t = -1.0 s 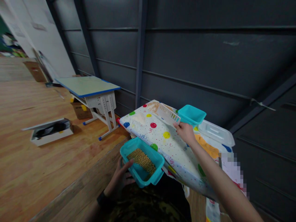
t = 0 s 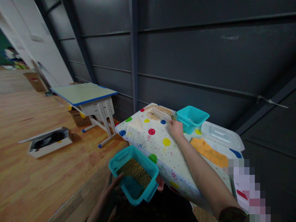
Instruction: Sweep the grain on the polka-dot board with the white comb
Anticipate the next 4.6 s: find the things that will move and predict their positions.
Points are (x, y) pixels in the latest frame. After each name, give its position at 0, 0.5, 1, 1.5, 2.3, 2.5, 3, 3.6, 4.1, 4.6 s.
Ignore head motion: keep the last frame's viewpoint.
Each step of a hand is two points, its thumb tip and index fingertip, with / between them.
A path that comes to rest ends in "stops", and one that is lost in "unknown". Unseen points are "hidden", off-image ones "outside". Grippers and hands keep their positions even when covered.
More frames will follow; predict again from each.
white slotted plastic comb: (161, 115) (161, 114) (160, 115) (158, 118) (158, 119) (156, 120) (157, 118) (159, 120) (163, 122) (160, 124)
right hand: (170, 121)/(170, 123) (170, 121)/(170, 124) (169, 120)/(168, 123) (167, 122)/(165, 124) (167, 123)/(166, 128) (165, 123)/(164, 127) (166, 122)/(166, 129) (162, 128)/(162, 131) (172, 128)/(171, 134) (170, 128)/(167, 129)

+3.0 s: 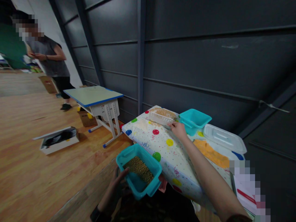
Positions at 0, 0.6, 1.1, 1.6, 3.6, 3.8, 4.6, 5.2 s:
white slotted plastic comb: (161, 120) (163, 122) (166, 123) (163, 125) (168, 140) (173, 139) (174, 164) (173, 145)
teal plastic container of beans: (139, 170) (140, 171) (140, 172) (141, 173) (148, 177) (150, 178) (149, 175) (147, 173)
left hand: (131, 166)/(124, 162) (131, 167)/(125, 162) (133, 166)/(125, 163) (133, 167)/(126, 164) (139, 172)/(132, 165) (141, 173)/(134, 166) (141, 170)/(133, 165) (139, 169)/(131, 164)
right hand: (169, 124)/(169, 130) (166, 129)/(165, 132) (175, 130)/(174, 135) (173, 130)/(171, 131) (182, 148)/(176, 147) (186, 150)/(182, 150) (183, 175)/(190, 193) (180, 155)/(184, 169)

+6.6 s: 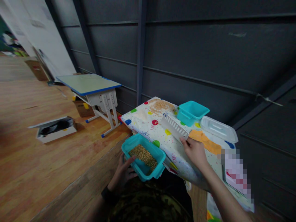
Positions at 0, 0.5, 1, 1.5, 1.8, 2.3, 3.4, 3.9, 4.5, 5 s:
right hand: (181, 136)/(185, 149) (179, 136)/(185, 148) (180, 136)/(186, 145) (180, 136)/(183, 144) (176, 135)/(182, 145) (178, 133)/(185, 144) (176, 134)/(183, 145) (180, 138)/(188, 151) (184, 138)/(192, 150) (186, 135)/(190, 144)

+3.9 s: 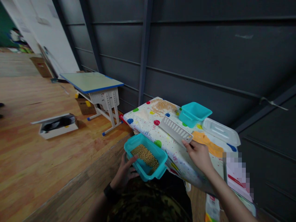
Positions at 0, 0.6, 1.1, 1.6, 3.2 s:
white slotted plastic comb: (175, 131) (179, 131) (180, 130) (168, 137) (159, 120)
right hand: (182, 139)/(189, 152) (186, 139)/(193, 152) (188, 137)/(191, 145) (177, 141)/(184, 154) (162, 130)/(162, 135)

